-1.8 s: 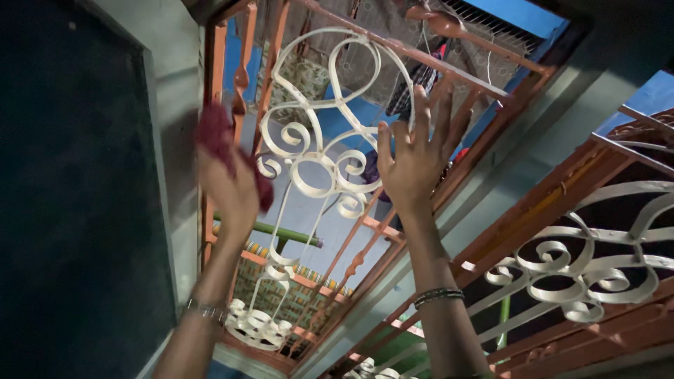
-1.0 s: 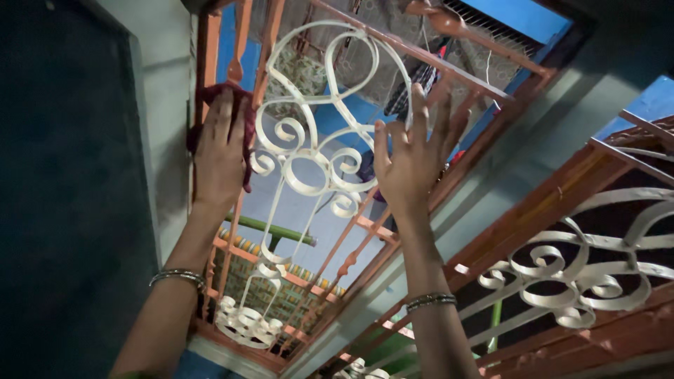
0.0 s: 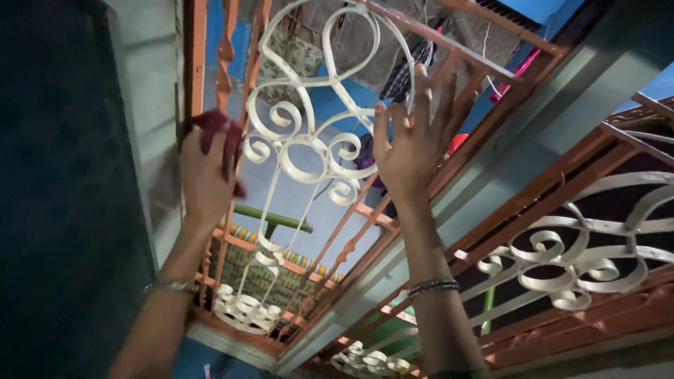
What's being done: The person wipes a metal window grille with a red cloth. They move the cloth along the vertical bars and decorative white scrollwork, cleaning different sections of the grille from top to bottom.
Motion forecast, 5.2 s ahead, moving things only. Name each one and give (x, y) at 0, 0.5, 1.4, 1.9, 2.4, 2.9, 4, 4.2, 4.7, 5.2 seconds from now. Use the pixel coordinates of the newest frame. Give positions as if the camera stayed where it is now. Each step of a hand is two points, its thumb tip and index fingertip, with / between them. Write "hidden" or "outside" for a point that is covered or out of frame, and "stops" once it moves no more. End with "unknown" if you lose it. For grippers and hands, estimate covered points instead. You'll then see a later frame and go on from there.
red cloth: (219, 139) (224, 139) (206, 135) (213, 143) (236, 74) (243, 127) (253, 53) (249, 106) (210, 53) (232, 64)
left hand: (230, 152)/(227, 126) (244, 153)/(231, 130) (244, 138)/(215, 111) (233, 135)/(213, 115) (252, 82)/(227, 47) (256, 123)/(242, 100) (269, 36)/(245, 14) (260, 105)/(241, 83) (226, 72)/(192, 41) (241, 96)/(247, 68)

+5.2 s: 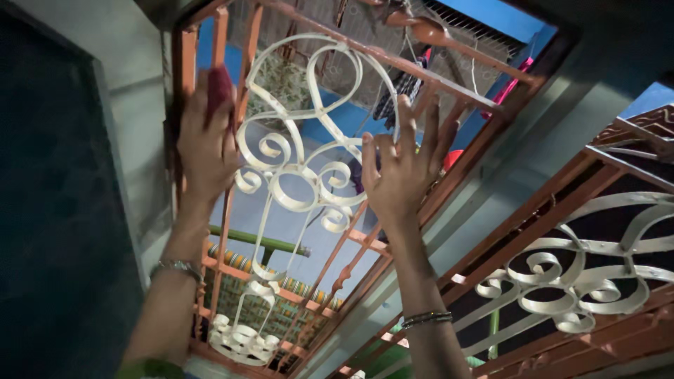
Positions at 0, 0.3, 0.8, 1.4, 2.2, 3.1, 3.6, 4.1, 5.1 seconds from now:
red cloth: (217, 97) (209, 159) (241, 50) (263, 48) (271, 107) (251, 107) (264, 212) (354, 100) (322, 91)
left hand: (227, 127)/(232, 100) (222, 179)/(219, 162) (272, 87)/(252, 42) (283, 51)/(258, 11) (293, 112)/(295, 77) (272, 121)/(283, 98) (258, 176)/(263, 169) (253, 140)/(226, 86) (270, 139)/(240, 82)
right hand: (367, 136)/(382, 146) (368, 133)/(382, 145) (369, 133)/(385, 142) (367, 131)/(382, 139) (362, 133)/(378, 140) (363, 134)/(379, 145) (324, 195)/(347, 155) (334, 126)/(346, 106) (307, 128)/(313, 89)

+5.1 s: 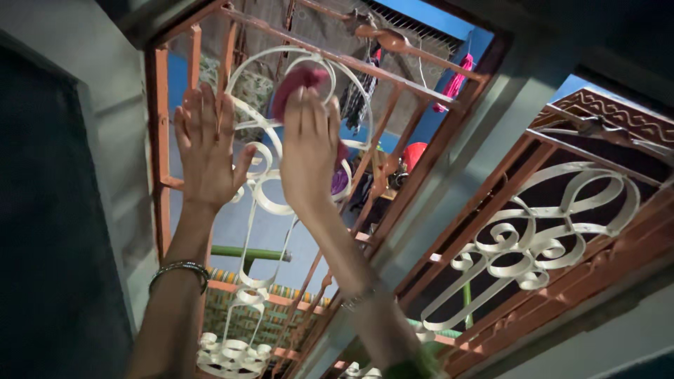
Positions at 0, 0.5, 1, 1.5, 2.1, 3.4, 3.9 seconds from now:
red cloth: (303, 97) (394, 137) (317, 140) (322, 142) (379, 138) (376, 98) (366, 98)
left hand: (256, 144)/(224, 95) (257, 145)/(230, 98) (259, 148)/(232, 98) (262, 150)/(238, 101) (263, 148)/(239, 99) (257, 144)/(234, 96) (256, 146)/(232, 98)
right hand: (292, 131)/(296, 96) (380, 148)/(378, 128) (314, 125)/(316, 120) (324, 151)/(322, 125) (355, 156)/(349, 135) (368, 119)/(384, 91) (377, 113)/(379, 79)

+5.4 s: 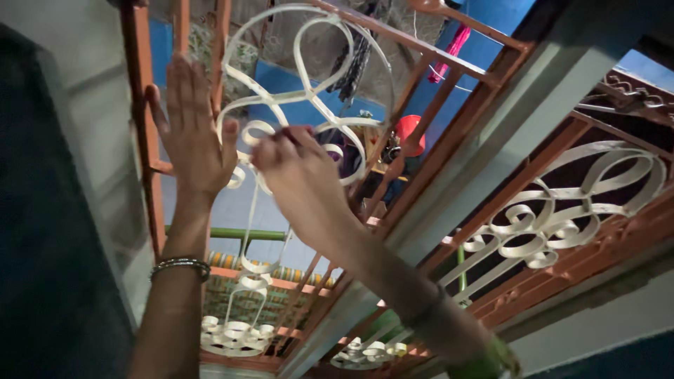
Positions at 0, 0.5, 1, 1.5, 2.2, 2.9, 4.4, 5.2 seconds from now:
red cloth: (290, 142) (236, 100) (246, 102) (256, 103) (260, 126) (351, 172) (335, 171) (343, 166)
left hand: (235, 116)/(197, 67) (215, 108)/(186, 60) (219, 109)/(187, 62) (208, 111)/(193, 66) (234, 132)/(192, 72) (236, 128)/(193, 77) (236, 134)/(199, 85) (237, 136)/(200, 85)
right hand: (285, 169)/(276, 145) (231, 135)/(225, 96) (237, 125)/(233, 92) (269, 128)/(250, 100) (231, 137)/(237, 116) (356, 177)/(369, 136) (343, 185)/(344, 148) (319, 192)/(317, 157)

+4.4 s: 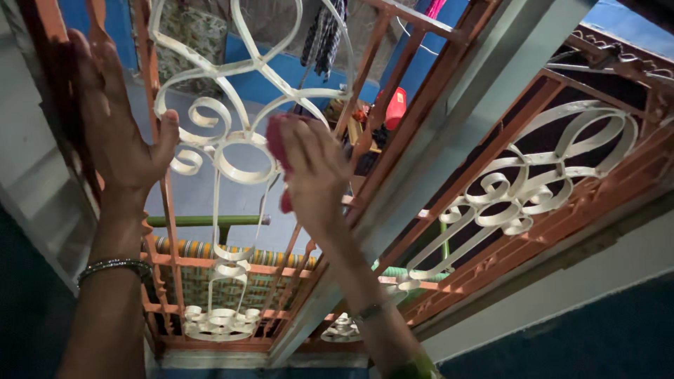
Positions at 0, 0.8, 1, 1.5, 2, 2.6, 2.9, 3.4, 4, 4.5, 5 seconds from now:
red cloth: (286, 147) (295, 142) (285, 175) (315, 151) (287, 176) (292, 171) (314, 164) (228, 132) (238, 235) (290, 118) (292, 140)
left hand: (173, 113)/(109, 56) (174, 115)/(110, 56) (174, 113)/(111, 55) (177, 115)/(118, 61) (175, 113)/(111, 56) (176, 113)/(108, 45) (174, 110)/(105, 47) (170, 111)/(101, 44) (169, 110)/(97, 45) stops
right hand: (298, 162)/(292, 121) (272, 171)/(265, 133) (283, 196)/(266, 166) (314, 185)/(313, 153) (290, 188)/(289, 147) (298, 197)/(288, 154) (327, 155)/(340, 136) (217, 105)/(235, 84) (270, 193)/(260, 152) (252, 133)/(250, 110) (279, 131)/(277, 124)

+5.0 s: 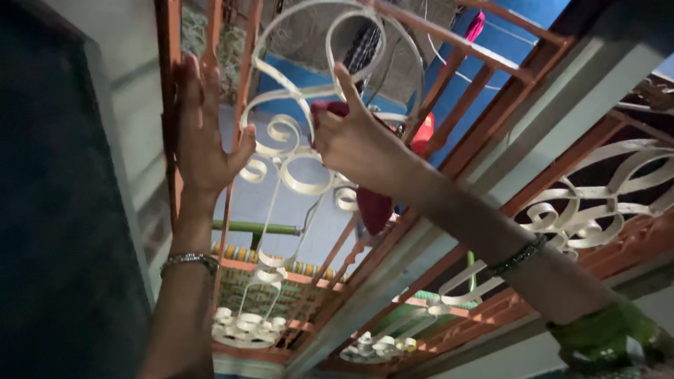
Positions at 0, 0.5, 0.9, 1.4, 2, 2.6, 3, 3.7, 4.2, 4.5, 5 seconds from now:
red cloth: (356, 158) (314, 172) (271, 150) (277, 170) (256, 181) (281, 246) (294, 239) (233, 143) (243, 147) (258, 155) (235, 92)
left hand: (252, 123)/(210, 68) (253, 120)/(209, 64) (249, 120)/(209, 64) (247, 122)/(206, 66) (246, 118)/(204, 63) (245, 144)/(210, 94) (257, 218)/(261, 219) (258, 157)/(252, 139) (284, 156)/(267, 134) (266, 168)/(272, 146) (239, 130)/(246, 93)
right hand: (345, 148)/(343, 142) (324, 165)/(312, 129) (263, 139)/(256, 108) (276, 143)/(268, 111) (276, 141)/(281, 103) (288, 229)/(278, 201) (291, 215)/(296, 188) (344, 157)/(364, 121) (344, 154)/(367, 118) (343, 156)/(364, 120) (344, 156)/(363, 122)

